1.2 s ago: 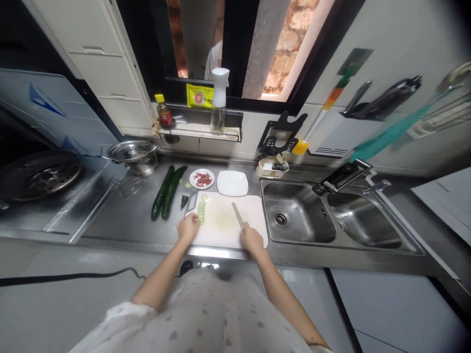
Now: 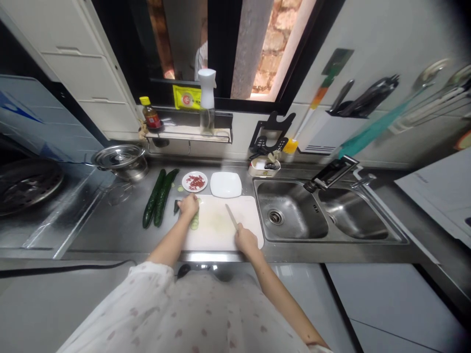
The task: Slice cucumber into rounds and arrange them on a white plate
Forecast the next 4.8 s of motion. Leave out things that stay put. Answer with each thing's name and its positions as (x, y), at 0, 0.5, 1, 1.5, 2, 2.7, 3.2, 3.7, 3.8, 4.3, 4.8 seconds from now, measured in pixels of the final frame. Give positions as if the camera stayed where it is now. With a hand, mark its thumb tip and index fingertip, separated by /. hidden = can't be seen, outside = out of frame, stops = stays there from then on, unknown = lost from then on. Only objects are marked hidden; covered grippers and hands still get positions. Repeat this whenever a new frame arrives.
kitchen knife: (233, 219) (232, 218) (232, 218) (230, 221) (227, 227) stops
pale green cucumber piece: (197, 200) (211, 211) (214, 217) stops
left hand: (195, 200)/(196, 200) (208, 211)/(208, 209) (209, 216)/(210, 213) stops

